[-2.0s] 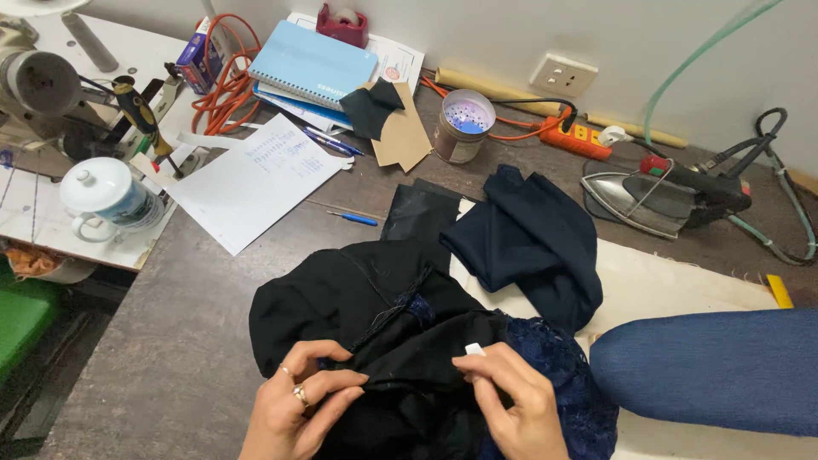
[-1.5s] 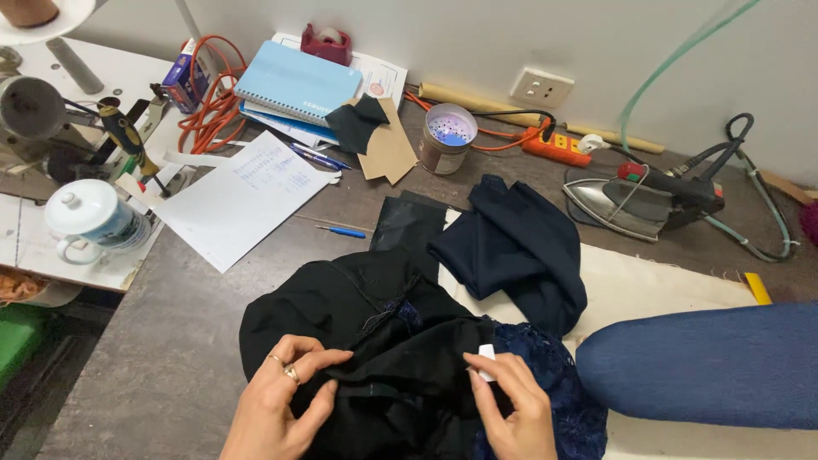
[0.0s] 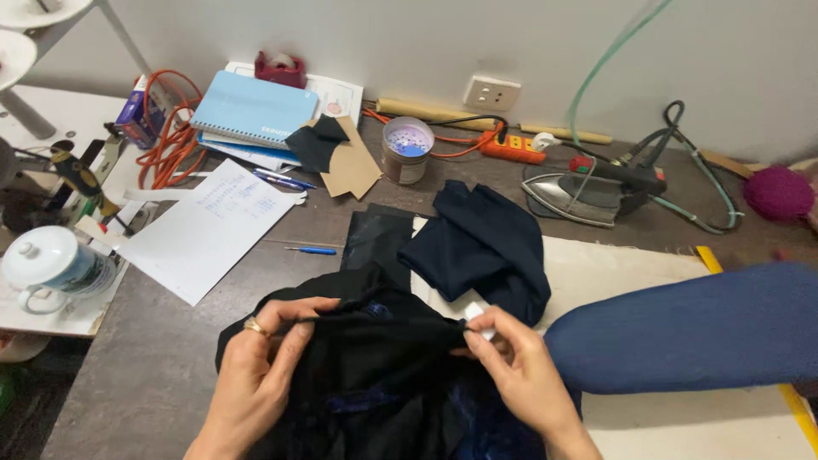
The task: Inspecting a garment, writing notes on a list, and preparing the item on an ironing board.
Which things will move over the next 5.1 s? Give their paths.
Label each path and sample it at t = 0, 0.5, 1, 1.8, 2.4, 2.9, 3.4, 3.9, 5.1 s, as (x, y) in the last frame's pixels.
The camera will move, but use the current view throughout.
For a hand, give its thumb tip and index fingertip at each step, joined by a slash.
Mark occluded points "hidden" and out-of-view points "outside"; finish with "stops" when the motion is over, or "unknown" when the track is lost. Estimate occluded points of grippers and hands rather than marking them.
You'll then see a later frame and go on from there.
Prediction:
black garment with blue lace: (377, 371) (487, 315) (535, 286) (530, 302) (544, 303) (547, 301) (543, 300) (559, 296) (556, 290)
white tailor's chalk: (478, 317) (584, 152) (809, 229) (742, 298) (756, 298) (720, 301) (727, 294) (689, 342) (668, 333)
left hand: (306, 321)/(319, 319) (460, 139)/(474, 131) (631, 328)/(667, 315) (585, 370)/(612, 355) (603, 367)/(626, 354) (626, 354)/(640, 332) (610, 348)/(628, 333) (661, 329)/(665, 321) (662, 327)/(669, 321)
right hand: (468, 336)/(469, 336) (569, 174)/(573, 173) (791, 249)/(787, 247) (730, 317)/(719, 301) (748, 311)/(732, 302) (705, 326)/(703, 307) (717, 313)/(706, 301) (697, 347)/(683, 336) (673, 336)/(672, 335)

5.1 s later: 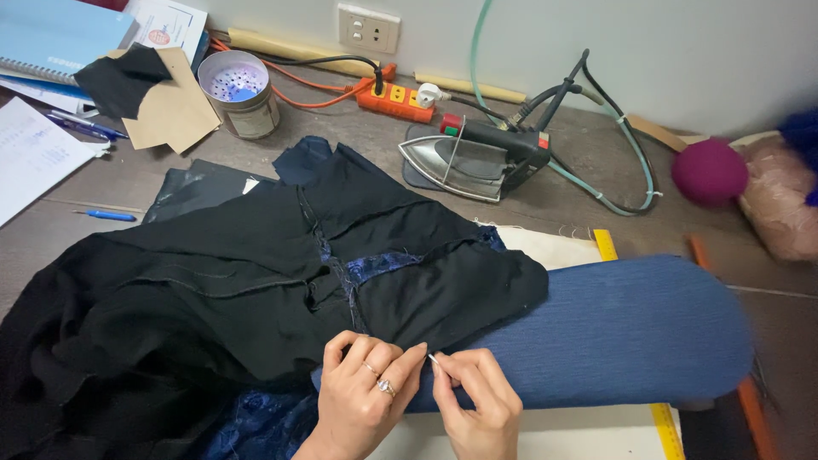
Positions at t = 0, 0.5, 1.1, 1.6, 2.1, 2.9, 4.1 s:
black garment with blue lace: (272, 300) (272, 301) (267, 307) (258, 311) (208, 326) outside (437, 454)
white tailor's chalk: (432, 358) (430, 356) (497, 341) (521, 325) (476, 236) outside outside
left hand: (421, 352)/(422, 347) (415, 348)/(417, 348) (420, 358)/(415, 350) (385, 380)/(384, 339) (292, 266)/(304, 252) unknown
right hand: (438, 362)/(435, 362) (436, 362)/(432, 360) (493, 352)/(502, 325) (517, 346)/(500, 326) (474, 270)/(469, 253) outside outside

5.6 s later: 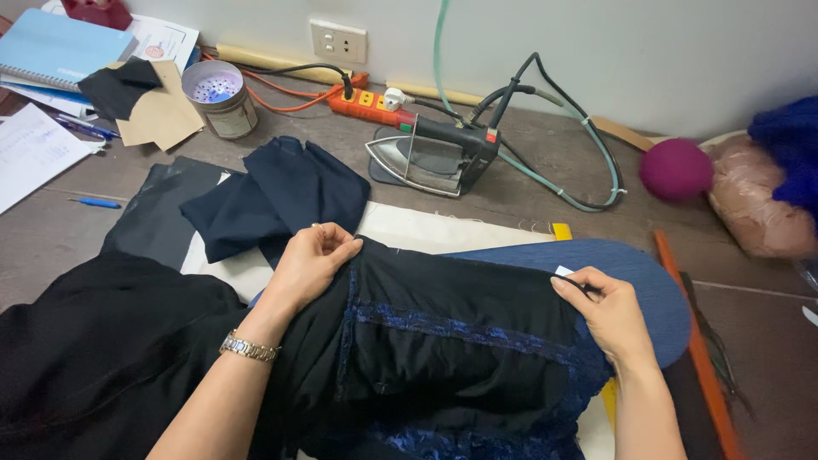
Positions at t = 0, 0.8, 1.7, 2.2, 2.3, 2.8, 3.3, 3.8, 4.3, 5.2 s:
black garment with blue lace: (313, 358) (314, 357) (313, 354) (323, 358) (324, 359) (326, 382) (332, 408) (314, 383) (310, 376) (316, 371)
white tailor's chalk: (564, 272) (565, 272) (548, 246) (579, 319) (585, 319) (611, 346) (616, 381) (615, 361) (437, 314) (503, 318)
blue padded sleeve ironing board: (492, 300) (492, 300) (476, 311) (495, 339) stops
left hand: (359, 246)/(356, 252) (357, 240)/(355, 249) (315, 347)/(290, 288) (319, 370)/(301, 291) (337, 322)/(320, 270) (377, 323)/(371, 301) (330, 354)/(346, 349) (386, 307)/(379, 310) (381, 316)/(365, 315) (404, 367)/(409, 315)
right hand: (553, 285)/(557, 284) (554, 285)/(557, 284) (541, 263)/(554, 270) (568, 335)/(579, 348) (572, 337)/(578, 346) (603, 366)/(605, 366) (628, 409)/(618, 395) (585, 381)/(591, 375) (437, 337)/(421, 327) (488, 340)/(476, 329)

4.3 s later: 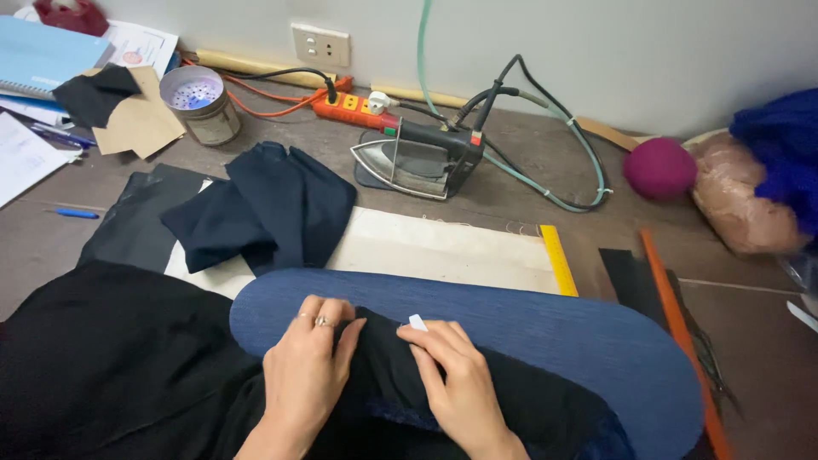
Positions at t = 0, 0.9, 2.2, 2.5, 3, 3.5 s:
white tailor's chalk: (418, 323) (485, 325) hidden (729, 428) (538, 365) (381, 351)
yellow ruler: (559, 262) (559, 262) hidden (673, 335) (432, 275) (278, 276)
left hand: (362, 327)/(346, 326) (386, 378)/(389, 325) (389, 377)/(395, 326) (391, 377)/(396, 329) (390, 376)/(379, 327) (339, 328)/(340, 312)
right hand: (418, 347)/(402, 338) (471, 348)/(459, 337) unknown

